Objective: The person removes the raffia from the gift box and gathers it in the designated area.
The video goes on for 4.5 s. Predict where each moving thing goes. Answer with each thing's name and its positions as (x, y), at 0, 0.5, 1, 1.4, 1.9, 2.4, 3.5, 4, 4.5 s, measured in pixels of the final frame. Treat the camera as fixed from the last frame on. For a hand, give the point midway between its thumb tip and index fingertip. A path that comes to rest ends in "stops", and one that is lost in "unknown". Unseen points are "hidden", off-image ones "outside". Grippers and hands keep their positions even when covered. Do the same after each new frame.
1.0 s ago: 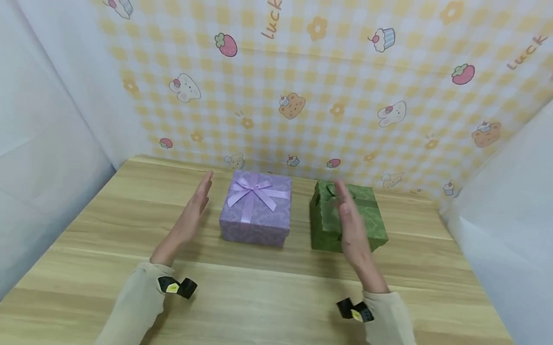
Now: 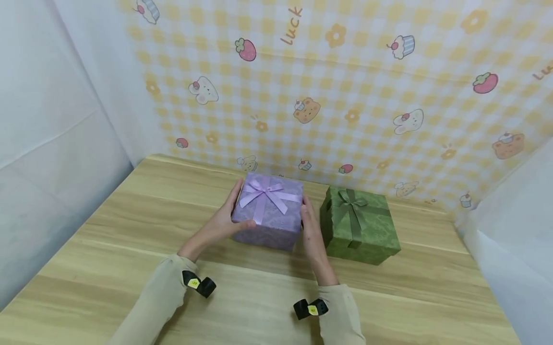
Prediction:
right hand: (302, 200) (291, 207) (287, 214) stops

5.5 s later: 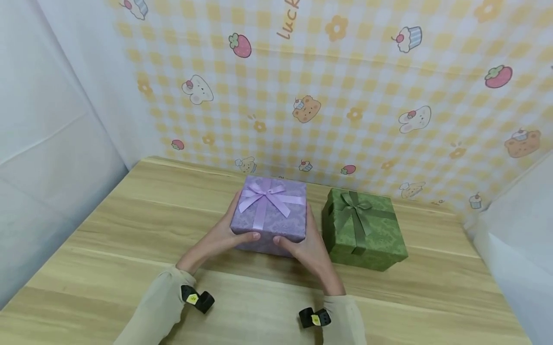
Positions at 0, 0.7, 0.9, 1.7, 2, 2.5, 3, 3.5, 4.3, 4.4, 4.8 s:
purple gift box lid with bow: (270, 208) (269, 207) (268, 207) (269, 204) (267, 201) (242, 196) (187, 212) (172, 223) (168, 234) (171, 233) (172, 226)
right hand: (288, 217) (291, 217) (290, 217) (287, 214) (287, 213) (262, 209) (213, 224) (198, 237) (193, 243) (195, 246) (197, 247)

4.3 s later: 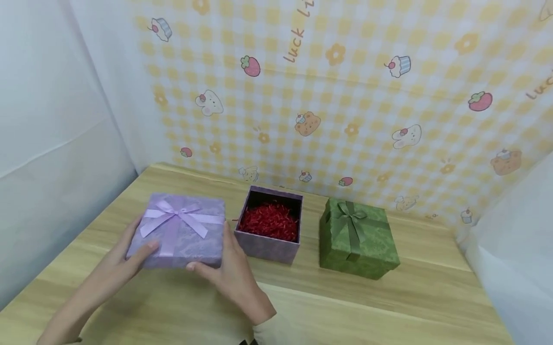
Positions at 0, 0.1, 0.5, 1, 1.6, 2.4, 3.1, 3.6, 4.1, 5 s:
purple gift box lid with bow: (179, 230) (181, 229) (183, 224) (179, 221) (194, 229) (200, 231) (208, 222) (191, 223) (187, 225) (191, 215)
left hand: (142, 225) (144, 223) (154, 216) (165, 227) (197, 259) (160, 242) (163, 236) (144, 234) (145, 231) (149, 210)
right hand: (201, 240) (202, 242) (203, 244) (205, 245) (222, 218) (218, 228) (227, 219) (217, 221) (212, 228) (306, 286)

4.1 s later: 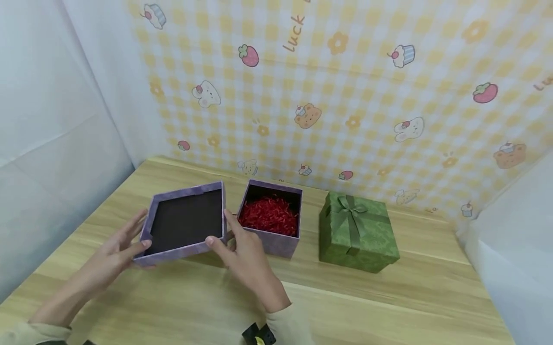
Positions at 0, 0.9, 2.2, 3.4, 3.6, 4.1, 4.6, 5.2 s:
purple gift box lid with bow: (183, 222) (187, 210) (213, 203) stops
left hand: (141, 227) (145, 205) (175, 198) (233, 179) (252, 189) (275, 211) (278, 215) (283, 216)
right hand: (210, 224) (305, 282) (356, 285) (318, 246) (316, 216) (298, 199) (291, 197) (289, 199)

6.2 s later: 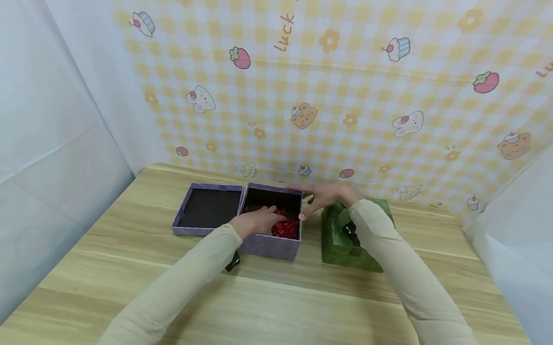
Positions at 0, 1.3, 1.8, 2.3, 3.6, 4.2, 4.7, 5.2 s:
red shredded raffia: (282, 226) (284, 227) (287, 226) (289, 225) (285, 212) (289, 196) (304, 188) (303, 211)
left hand: (280, 229) (279, 231) (277, 231) (279, 231) (276, 213) (287, 207) (290, 213) (284, 235)

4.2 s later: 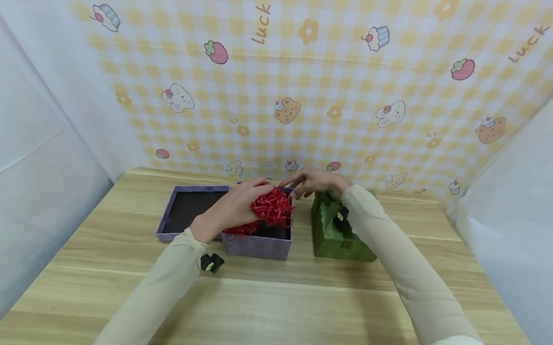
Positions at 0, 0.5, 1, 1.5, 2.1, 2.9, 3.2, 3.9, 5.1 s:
red shredded raffia: (269, 209) (273, 212) (270, 235) (267, 268) (266, 284) (265, 290) stops
left hand: (274, 205) (277, 212) (272, 235) (270, 269) (273, 283) (270, 295) (271, 297) (273, 300) (270, 302)

